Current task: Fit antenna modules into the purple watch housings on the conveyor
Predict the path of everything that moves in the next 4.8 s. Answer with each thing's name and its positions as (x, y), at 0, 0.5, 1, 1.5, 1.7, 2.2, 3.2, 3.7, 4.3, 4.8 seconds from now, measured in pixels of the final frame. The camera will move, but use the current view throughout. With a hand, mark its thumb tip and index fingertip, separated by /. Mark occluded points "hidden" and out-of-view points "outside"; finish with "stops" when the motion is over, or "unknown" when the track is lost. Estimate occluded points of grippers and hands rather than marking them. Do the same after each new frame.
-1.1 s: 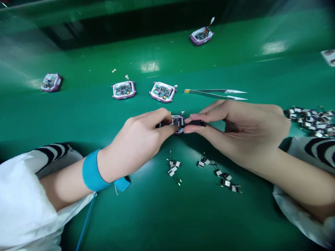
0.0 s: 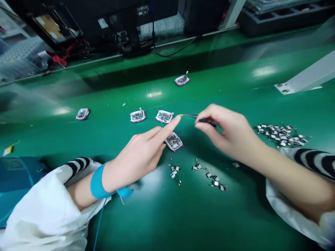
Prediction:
purple watch housing: (173, 142) (177, 139) (179, 142) (181, 142) (180, 140) (181, 139) (182, 143) (148, 117) (105, 108) (105, 108)
purple watch housing: (164, 116) (164, 116) (164, 116) (164, 116) (164, 116) (164, 116) (164, 116) (164, 116) (161, 124) (169, 134)
black pointed stick tool: (207, 122) hidden hidden hidden hidden hidden (193, 141) hidden hidden (190, 135)
left hand: (166, 145)/(179, 118) (175, 146)/(184, 115) (179, 151)/(185, 115) (180, 151)/(185, 119) (179, 148)/(183, 118) (185, 151)/(179, 118) (185, 155)/(180, 122) (150, 126)/(136, 102) (178, 174)/(175, 162) (172, 155)/(175, 141)
right hand: (194, 128)/(195, 128) (185, 139)/(182, 140) (185, 139)/(185, 141) (189, 137)/(179, 135) (190, 135)/(182, 135) (182, 132)/(182, 134) (182, 137)/(183, 138) (169, 113)/(155, 114) (162, 127)/(160, 123) (178, 145)/(177, 134)

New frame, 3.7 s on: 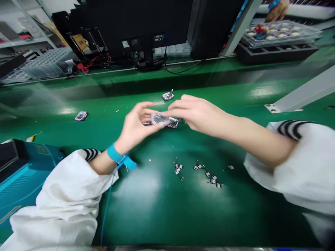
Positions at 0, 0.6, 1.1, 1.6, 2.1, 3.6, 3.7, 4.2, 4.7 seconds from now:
purple watch housing: (160, 120) (122, 110) stops
purple watch housing: (173, 123) (169, 128) (177, 135) stops
black pointed stick tool: hidden hidden (195, 137) hidden hidden (188, 130) stops
small antenna module with wire: hidden hidden (178, 151) (180, 152) (177, 146) (177, 134) stops
left hand: (162, 127)/(153, 107) (182, 171)/(179, 161) (179, 152)/(182, 141) (181, 154)/(183, 134) (175, 147)/(177, 146) (176, 137)/(177, 137) stops
right hand: (179, 118)/(167, 118) (169, 131)/(168, 127) (184, 145)/(184, 136) (183, 153)/(183, 154) (180, 149)/(181, 141) (180, 139)/(176, 127) stops

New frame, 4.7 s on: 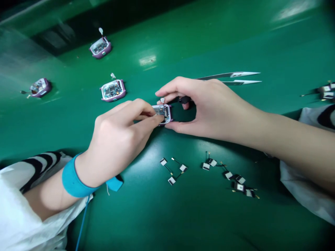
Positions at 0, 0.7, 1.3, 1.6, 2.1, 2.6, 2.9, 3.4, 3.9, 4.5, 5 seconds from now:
black pointed stick tool: (183, 100) (183, 100) (185, 93) (177, 105) (174, 120) (175, 122) (174, 117) (170, 109) (178, 104) (182, 101) (182, 102)
right hand: (168, 122)/(158, 100) (168, 124)/(157, 100) (176, 99)/(166, 90) (174, 106)/(171, 110) (167, 119)/(168, 116) (170, 120)/(173, 122) (170, 114)/(171, 122) (165, 108)/(175, 114) (172, 107)/(186, 111) (172, 104)/(184, 105) (171, 107)/(182, 105)

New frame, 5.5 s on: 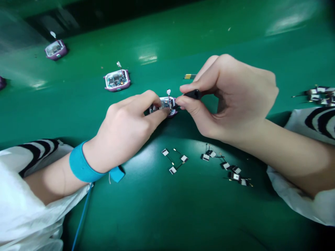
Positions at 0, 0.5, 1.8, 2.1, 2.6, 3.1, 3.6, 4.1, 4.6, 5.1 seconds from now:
purple watch housing: (167, 107) (167, 106) (168, 107) (169, 107) (168, 108) (165, 107) (163, 105) (164, 126) (172, 122) (180, 122)
black pointed stick tool: (189, 96) (190, 96) (190, 94) (190, 94) (187, 98) (182, 108) (182, 88) (212, 113) hidden hidden
left hand: (169, 109)/(167, 112) (166, 108)/(165, 111) (166, 109)/(165, 112) (168, 109)/(167, 114) (168, 108)/(164, 115) (165, 111)/(164, 118) (162, 117)/(167, 115) (157, 129)/(205, 76) (172, 135)/(184, 83) (176, 134)/(190, 81)
right hand: (181, 96)/(194, 103) (182, 96)/(196, 105) (183, 96)/(198, 100) (184, 96)/(199, 101) (180, 101)/(191, 107) (175, 106)/(180, 112) (174, 91)/(191, 97) (194, 113)/(190, 119) (179, 122)/(173, 121) (194, 113)/(184, 117)

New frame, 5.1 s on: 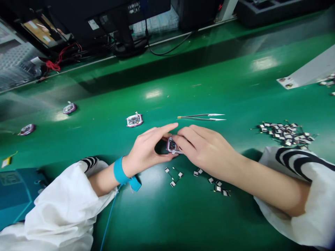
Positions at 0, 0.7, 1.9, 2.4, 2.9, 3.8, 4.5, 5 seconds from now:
purple watch housing: (175, 145) (178, 146) (156, 144) (98, 107) (94, 109) stops
purple watch housing: (69, 108) (69, 108) (69, 108) (69, 108) (51, 109) (169, 139) (169, 139) (170, 136)
small antenna module with wire: (167, 170) (167, 170) (167, 170) (167, 170) (167, 170) (170, 170) (162, 142) (170, 138)
left hand: (175, 152)/(179, 126) (180, 153)/(178, 128) (171, 152)/(163, 120) (99, 98)/(97, 94) (45, 88)/(40, 76) (169, 179)/(173, 179) (162, 146)/(164, 146) (170, 143)/(172, 141)
right hand: (183, 140)/(179, 142) (184, 138)/(178, 140) (160, 138)/(164, 139) unknown

